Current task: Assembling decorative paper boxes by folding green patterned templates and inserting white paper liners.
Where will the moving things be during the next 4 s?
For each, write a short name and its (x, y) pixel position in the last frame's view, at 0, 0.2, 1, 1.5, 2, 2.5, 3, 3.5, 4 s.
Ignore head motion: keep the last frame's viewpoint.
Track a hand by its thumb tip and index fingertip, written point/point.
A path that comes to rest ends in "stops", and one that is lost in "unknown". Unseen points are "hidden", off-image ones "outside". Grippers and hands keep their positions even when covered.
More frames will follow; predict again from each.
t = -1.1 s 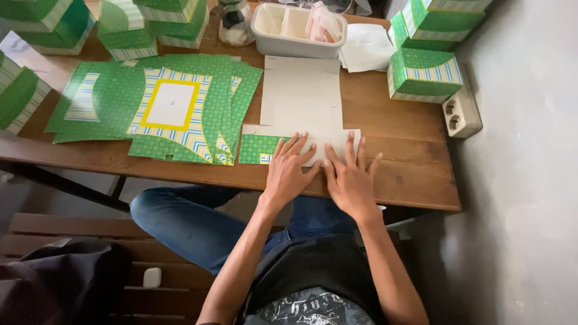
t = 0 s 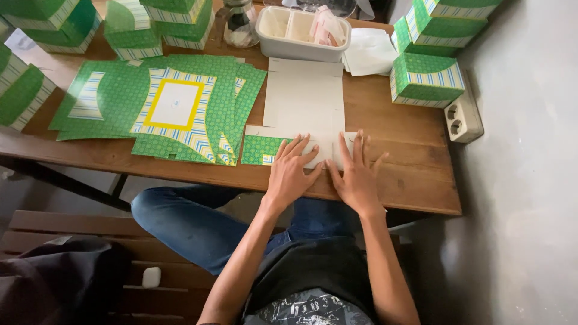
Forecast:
left hand: (322, 164)/(319, 148) (323, 166)/(321, 143) (320, 168)/(312, 132) (297, 164)/(300, 122) (285, 155)/(291, 129) (273, 160)/(256, 136) (274, 167)/(258, 131) (266, 166)/(260, 133) (261, 165)/(261, 132)
right hand: (328, 160)/(340, 132) (328, 165)/(344, 138) (329, 140)/(337, 120) (302, 159)/(317, 125) (358, 158)/(367, 124) (297, 165)/(294, 147) stops

